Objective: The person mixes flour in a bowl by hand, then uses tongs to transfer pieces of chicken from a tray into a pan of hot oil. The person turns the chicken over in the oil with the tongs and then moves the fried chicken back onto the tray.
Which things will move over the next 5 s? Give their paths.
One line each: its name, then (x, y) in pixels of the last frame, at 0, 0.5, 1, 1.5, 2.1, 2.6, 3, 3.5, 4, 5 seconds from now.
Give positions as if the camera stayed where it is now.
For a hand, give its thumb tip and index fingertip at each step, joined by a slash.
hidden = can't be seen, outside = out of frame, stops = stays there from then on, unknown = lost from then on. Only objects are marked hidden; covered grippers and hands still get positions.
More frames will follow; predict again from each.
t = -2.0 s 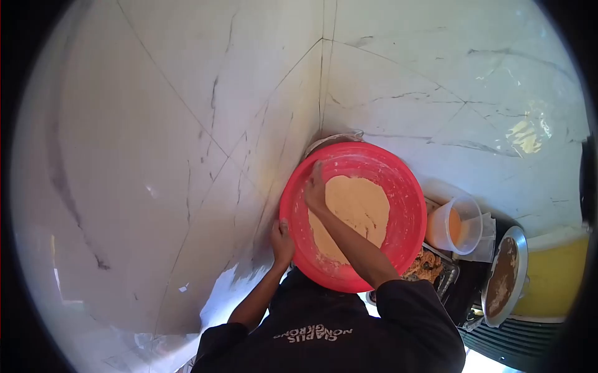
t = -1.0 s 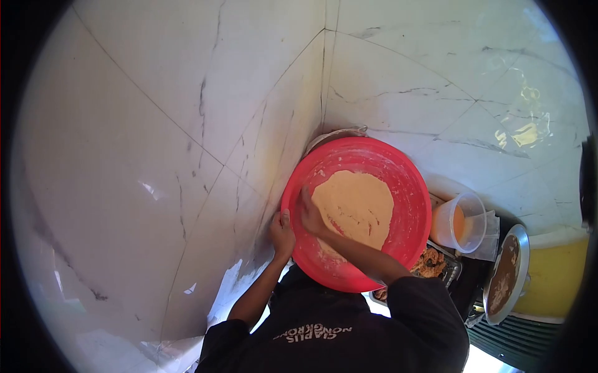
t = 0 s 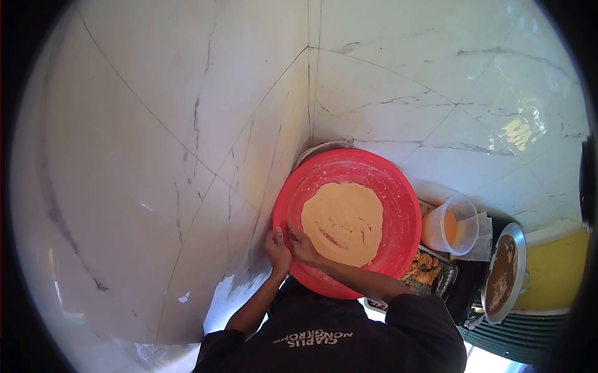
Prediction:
left hand: (277, 227)/(281, 236) (278, 231)/(282, 239) (275, 233)/(278, 235) (278, 224)/(281, 228) (279, 224)/(281, 229) (277, 233)/(282, 238) (274, 222)/(281, 224) (278, 245)/(284, 245) (280, 224)/(284, 226) (279, 229)/(284, 235)
right hand: (295, 233)/(289, 213) (300, 247)/(289, 229) (291, 257)/(291, 242) (299, 198)/(305, 189) (301, 209)/(301, 195) (335, 153)/(342, 166) (289, 253)/(293, 244) (327, 161)/(329, 173) (302, 263)/(303, 254) (303, 268)/(305, 257)

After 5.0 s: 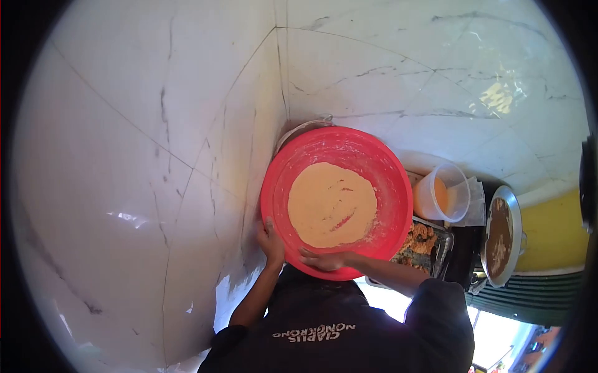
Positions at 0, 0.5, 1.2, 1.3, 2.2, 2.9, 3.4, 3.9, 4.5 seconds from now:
left hand: (267, 218)/(274, 223) (267, 214)/(274, 216) (266, 212)/(273, 216) (266, 212)/(272, 216) stops
right hand: (298, 255)/(298, 243) (380, 215)/(378, 200) (374, 213)/(376, 200) (373, 215)/(375, 203) (369, 245)/(368, 237) (357, 260)/(357, 260) (366, 250)/(364, 245) (366, 243)/(365, 234) (366, 235)/(368, 225)

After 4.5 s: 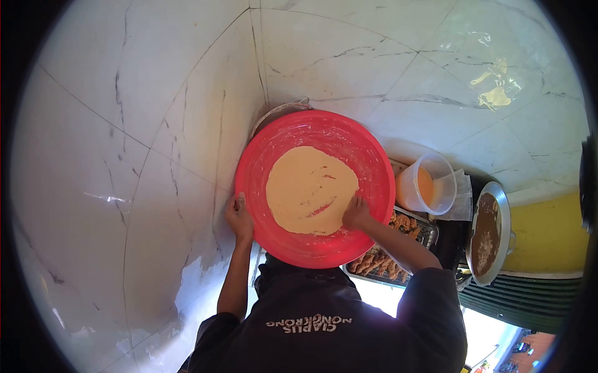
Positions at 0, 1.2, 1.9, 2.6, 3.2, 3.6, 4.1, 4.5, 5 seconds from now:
right hand: (346, 224)/(348, 214) (331, 241)/(333, 236) (336, 242)/(340, 243) (334, 244)/(337, 245) (317, 252)/(315, 250) (331, 247)/(330, 245) (338, 245)/(338, 243) (332, 242)/(332, 242) (307, 254)/(305, 248)

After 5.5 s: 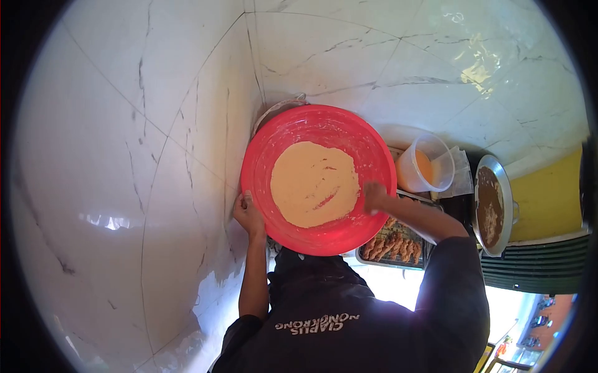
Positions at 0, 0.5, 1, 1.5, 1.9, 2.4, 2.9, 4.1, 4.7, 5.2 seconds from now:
right hand: (363, 210)/(360, 189) (319, 244)/(316, 235) (310, 111)/(310, 133) (334, 117)/(327, 140) (298, 237)/(296, 231) (353, 172)/(348, 157) (346, 180)/(336, 184) (288, 211)/(281, 193) (359, 168)/(358, 162) (366, 173)/(362, 167)

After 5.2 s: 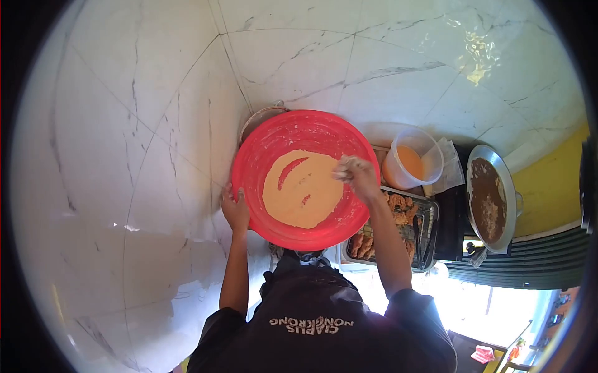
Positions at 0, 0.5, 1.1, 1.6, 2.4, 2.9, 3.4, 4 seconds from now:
black kitchen tongs: (418, 235) (418, 235) (418, 235) (418, 235) (418, 235) (418, 235) (418, 239) (423, 255)
left hand: (239, 187)/(235, 185) (274, 211)/(268, 204) (277, 220)/(275, 216) (263, 246)/(254, 240) (263, 266)/(261, 266) (286, 279)/(285, 280) (365, 261)/(369, 261) (378, 260)/(380, 263)
right hand: (339, 167)/(337, 162) (340, 190)/(340, 181) (333, 204)/(333, 196) (339, 218)/(343, 205) (420, 253)/(431, 246) (413, 253)/(435, 240) (420, 255)/(437, 239) (429, 272)/(435, 260)

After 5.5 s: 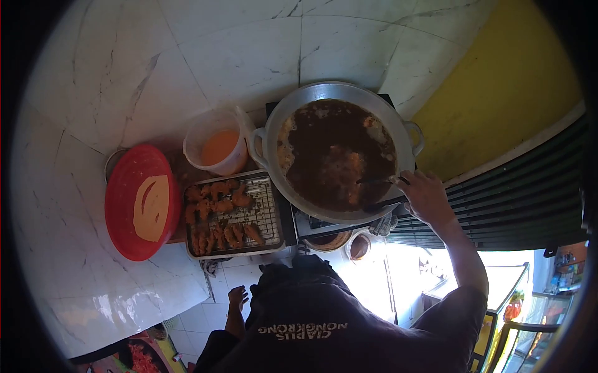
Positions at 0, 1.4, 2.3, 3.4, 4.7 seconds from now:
black kitchen tongs: (384, 192) (369, 195) (375, 188) (370, 162) (392, 133)
battered chicken piece: (353, 194) (337, 189) (340, 193) (320, 196) (320, 196)
battered chicken piece: (354, 164) (354, 164) (354, 164) (341, 160) (355, 163)
right hand: (408, 199)/(397, 180) (385, 201)/(388, 188) (394, 199)/(401, 189) (387, 171)/(377, 153) (412, 147)/(417, 137)

